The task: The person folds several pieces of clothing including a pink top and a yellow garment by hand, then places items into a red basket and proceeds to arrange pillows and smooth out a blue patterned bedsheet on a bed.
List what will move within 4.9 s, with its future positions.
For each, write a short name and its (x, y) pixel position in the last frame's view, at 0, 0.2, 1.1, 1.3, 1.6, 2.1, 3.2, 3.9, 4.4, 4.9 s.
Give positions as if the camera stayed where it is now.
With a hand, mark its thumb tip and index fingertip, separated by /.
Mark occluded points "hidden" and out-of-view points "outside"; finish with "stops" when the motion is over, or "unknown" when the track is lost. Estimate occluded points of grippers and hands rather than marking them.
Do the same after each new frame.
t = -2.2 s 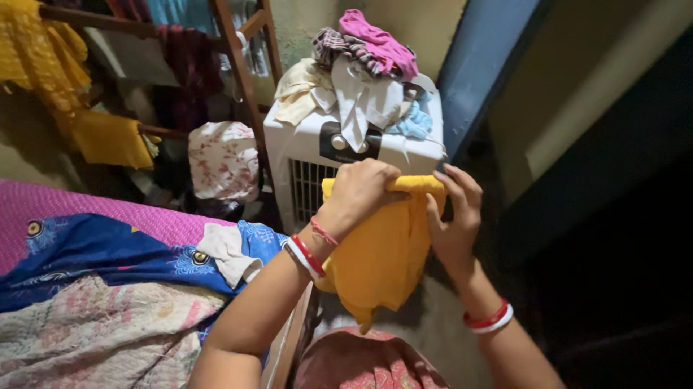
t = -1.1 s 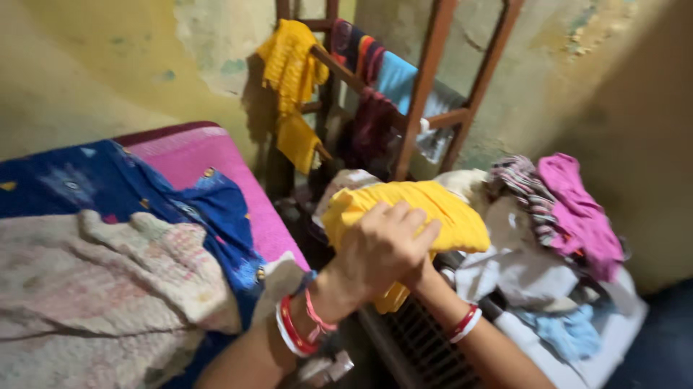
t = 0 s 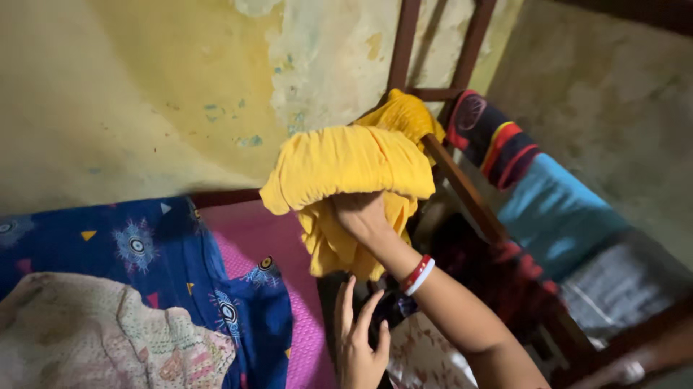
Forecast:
plain yellow garment: (349, 178) (330, 141) (395, 142) (393, 134) stops
left hand: (383, 323)/(377, 290) (382, 286)/(377, 257) (392, 255)/(391, 229) (383, 255)/(379, 228) (344, 276)/(338, 257) outside unknown
right hand: (325, 183)/(329, 157) (319, 155)/(322, 143) (384, 152)/(387, 122) (365, 172)/(377, 146) (358, 240)/(355, 232) outside unknown

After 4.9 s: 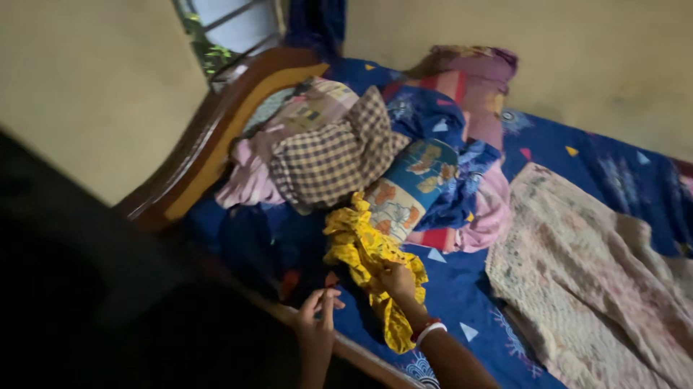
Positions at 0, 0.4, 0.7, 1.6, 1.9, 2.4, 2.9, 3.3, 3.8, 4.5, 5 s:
yellow floral printed garment: (377, 270) (408, 277) outside outside outside outside outside outside outside outside hidden
left hand: (330, 293)/(338, 294) (369, 267)/(376, 271) (498, 340)/(501, 317) outside outside outside outside outside outside outside outside
right hand: (379, 266)/(384, 261) (495, 287)/(487, 286) outside outside outside outside unknown

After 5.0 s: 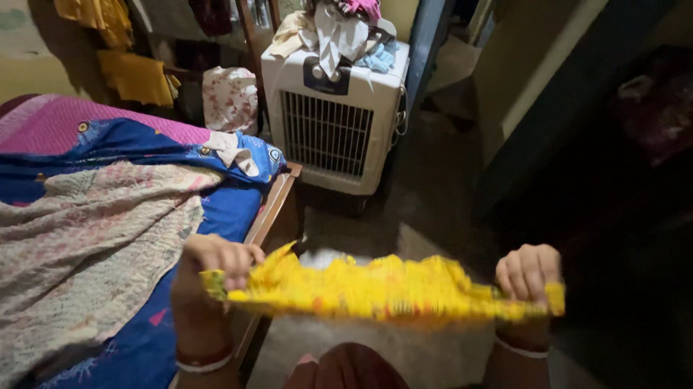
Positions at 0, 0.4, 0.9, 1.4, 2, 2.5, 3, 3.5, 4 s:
yellow floral printed garment: (384, 290) (364, 242) (353, 132) (351, 104) (354, 93) (322, 5) (265, 11) (177, 24) (86, 37)
left hand: (207, 273)/(214, 287) (375, 197)/(376, 184) (351, 109)/(349, 100) (355, 76)/(355, 67) (321, 79)/(320, 70) outside outside (162, 20)/(145, 3) (148, 31)/(128, 18)
right hand: (561, 288)/(556, 295) (390, 186)/(387, 186) (377, 112)/(375, 105) (373, 100)/(374, 86) (382, 77)/(381, 63) outside (257, 45)/(249, 25) (168, 19)/(156, 1) (86, 23)/(71, 15)

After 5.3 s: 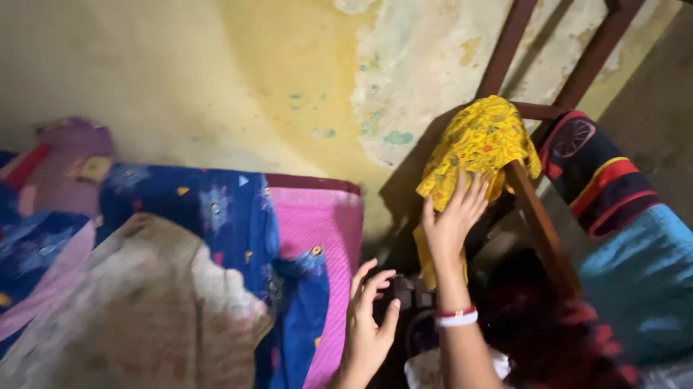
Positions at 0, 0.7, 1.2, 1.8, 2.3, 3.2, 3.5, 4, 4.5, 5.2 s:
left hand: (394, 301)/(389, 274) outside unknown
right hand: (428, 198)/(463, 172) outside outside outside outside outside outside outside outside outside

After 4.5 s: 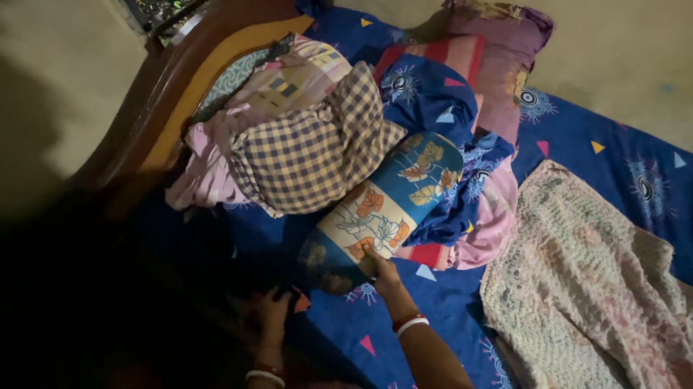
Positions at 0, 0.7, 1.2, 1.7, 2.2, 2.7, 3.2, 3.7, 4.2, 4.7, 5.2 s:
blue and cream floral bolster pillow: (381, 212) (364, 300) outside outside outside outside stops
navy cloth with colorful patches: (260, 283) (325, 239) outside outside outside outside stops
left hand: (291, 284)/(281, 276) (297, 250)/(309, 246) outside outside outside outside outside outside (310, 299)/(321, 294) (308, 279)/(315, 272) (305, 202)/(308, 192)
right hand: (368, 248)/(367, 249) (368, 339)/(372, 332) outside outside outside outside outside outside (359, 388)/(368, 369) (385, 332)/(387, 317) (389, 267)/(392, 257)

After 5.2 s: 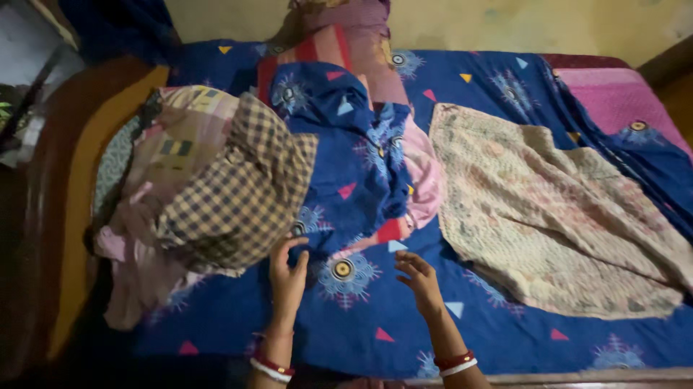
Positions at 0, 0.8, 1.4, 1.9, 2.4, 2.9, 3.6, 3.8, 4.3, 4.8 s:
checkered pillow: (240, 192) (274, 199) (367, 291) outside outside outside outside hidden hidden hidden
left hand: (305, 252)/(303, 242) (262, 203)/(241, 181) (364, 300)/(358, 258) outside outside outside outside (381, 346)/(386, 340) (316, 239)/(318, 231) (296, 229)/(278, 214)
right hand: (402, 265)/(399, 255) (319, 247)/(325, 240) (418, 311)/(402, 302) outside outside outside outside outside (381, 279)/(378, 268) (386, 216)/(397, 221)

